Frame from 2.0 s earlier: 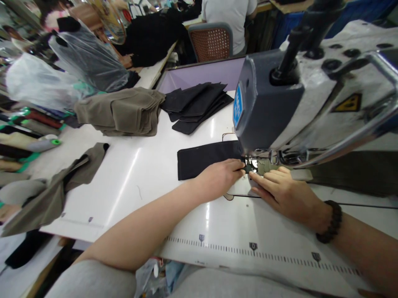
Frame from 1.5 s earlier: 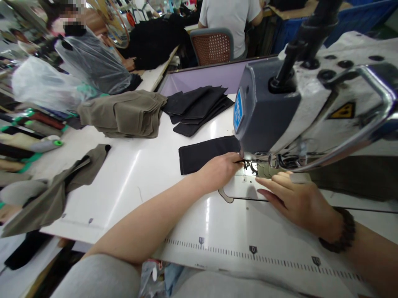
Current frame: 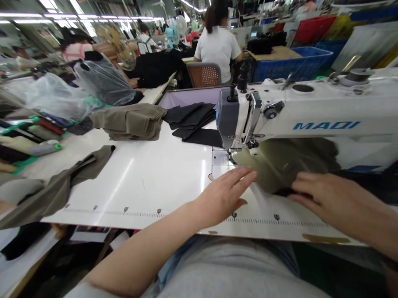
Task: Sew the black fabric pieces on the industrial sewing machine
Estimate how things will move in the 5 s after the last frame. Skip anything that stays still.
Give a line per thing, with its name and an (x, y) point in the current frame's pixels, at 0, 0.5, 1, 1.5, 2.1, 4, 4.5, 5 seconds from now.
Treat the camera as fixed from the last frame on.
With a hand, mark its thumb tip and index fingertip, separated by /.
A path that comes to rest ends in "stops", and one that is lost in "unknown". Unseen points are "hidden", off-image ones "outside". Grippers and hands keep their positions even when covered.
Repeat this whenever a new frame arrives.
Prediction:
black and olive fabric piece: (274, 167) (222, 195) (208, 194) (217, 183) (214, 185) (218, 189) (217, 189) (215, 183)
left hand: (247, 201)/(258, 176) (181, 212)/(205, 201) (176, 195)/(184, 198) (180, 189)/(179, 172) (185, 187)/(189, 184) (185, 187)/(190, 182) (187, 183)/(192, 181) (207, 193)/(200, 169)
right hand: (284, 192)/(292, 200) (265, 252)/(249, 216) (254, 218)/(241, 211) (245, 189)/(250, 170) (241, 191)/(239, 187) (242, 193)/(242, 188) (238, 194)/(235, 185) (233, 196)/(222, 186)

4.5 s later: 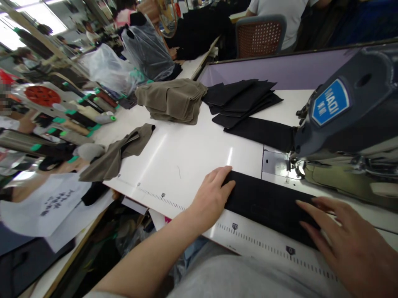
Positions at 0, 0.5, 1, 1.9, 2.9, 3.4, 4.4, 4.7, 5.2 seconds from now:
black and olive fabric piece: (271, 207) (265, 195) (275, 177) (276, 158) (278, 157) (275, 147) (272, 131) (261, 136) (260, 138)
left hand: (230, 187)/(234, 184) (252, 204)/(245, 171) (286, 196)/(281, 168) (280, 180)/(283, 159) (285, 193)/(284, 189) (284, 184)/(284, 180) (286, 169)/(283, 167) (284, 179)/(278, 169) (285, 182)/(277, 172)
right hand: (307, 226)/(297, 206) (294, 223)/(277, 204) (308, 213)/(295, 206) (300, 193)/(293, 181) (302, 200)/(293, 193) (300, 192)/(293, 183) (334, 174)/(323, 187) (350, 167)/(349, 189) (347, 166)/(347, 186)

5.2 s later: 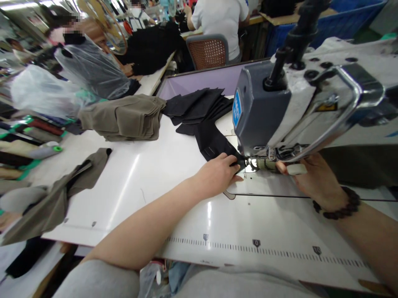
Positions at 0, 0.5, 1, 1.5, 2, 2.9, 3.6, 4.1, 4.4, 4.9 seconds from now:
black and olive fabric piece: (216, 143) (209, 173) (213, 179) (214, 177) (210, 160) (211, 149) (227, 173) (231, 156) stops
left hand: (243, 179)/(237, 171) (242, 192)/(241, 185) (249, 200)/(245, 190) (245, 199)/(247, 193) (241, 179)/(243, 174) (222, 160)/(229, 150) (239, 206)/(239, 189) (239, 184)/(242, 170) (239, 182)/(242, 168) (238, 179)/(241, 167)
right hand: (281, 154)/(286, 171) (255, 185)/(247, 175) (258, 190)/(250, 181) (259, 201)/(254, 194) (254, 187)/(249, 176) (253, 186)/(250, 173) (260, 199)/(254, 193) (255, 191)/(250, 180) stops

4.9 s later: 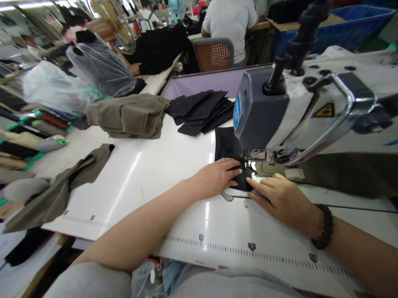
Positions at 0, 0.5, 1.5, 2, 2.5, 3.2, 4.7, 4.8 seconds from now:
black and olive fabric piece: (231, 156) (231, 157) (227, 139) (219, 146) (213, 182) (211, 166) (227, 105) (227, 105)
left hand: (236, 182)/(240, 170) (240, 192)/(246, 188) (243, 172)/(242, 171) (244, 184)/(239, 177) (244, 206)/(248, 197) (238, 186)/(244, 179) (221, 167)/(224, 157) (226, 189)/(231, 176)
right hand: (251, 193)/(247, 181) (254, 197)/(250, 190) (251, 185)/(249, 174) (254, 186)/(249, 178) (255, 208)/(252, 202) (252, 192)/(249, 182) unknown

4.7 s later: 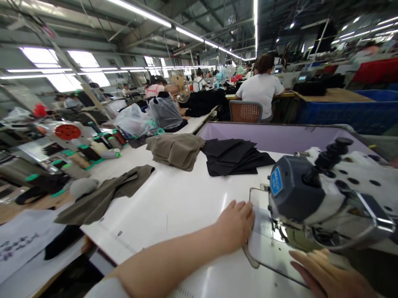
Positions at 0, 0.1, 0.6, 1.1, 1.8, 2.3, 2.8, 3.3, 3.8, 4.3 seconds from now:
black and olive fabric piece: hidden hidden outside outside outside outside outside outside (259, 279) (257, 274)
left hand: (249, 219)/(252, 209) (253, 249)/(260, 234) (248, 247)/(262, 245) (247, 246)/(262, 244) (248, 246)/(261, 244) (248, 246)/(262, 245) (247, 244)/(260, 243) outside (216, 280)/(228, 283) (212, 251)/(216, 225)

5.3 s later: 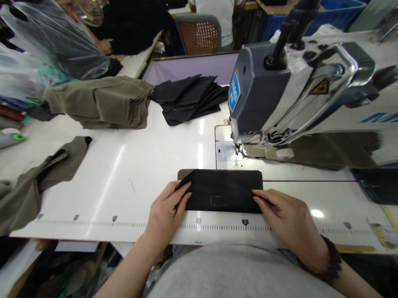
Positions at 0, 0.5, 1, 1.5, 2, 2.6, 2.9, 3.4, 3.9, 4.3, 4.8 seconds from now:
black and olive fabric piece: (221, 190) (221, 190) (220, 191) (225, 193) (225, 193) (221, 190) (218, 189) (222, 157) (224, 147) stops
left hand: (187, 193)/(192, 183) (188, 191)/(192, 183) (189, 191)/(191, 181) (188, 194)/(189, 182) (187, 189)/(189, 181) (211, 196)/(200, 174) (207, 195)/(198, 169) (234, 179)/(229, 156) (234, 170)/(233, 155) stops
right hand: (259, 199)/(253, 196) (258, 198)/(252, 194) (258, 197)/(252, 193) (257, 202)/(254, 193) (254, 202)/(254, 195) (251, 200)/(230, 192) (245, 200)/(233, 185) (244, 186)/(238, 181) (246, 178)/(240, 168) (246, 176)/(239, 167) (245, 175)/(239, 165)

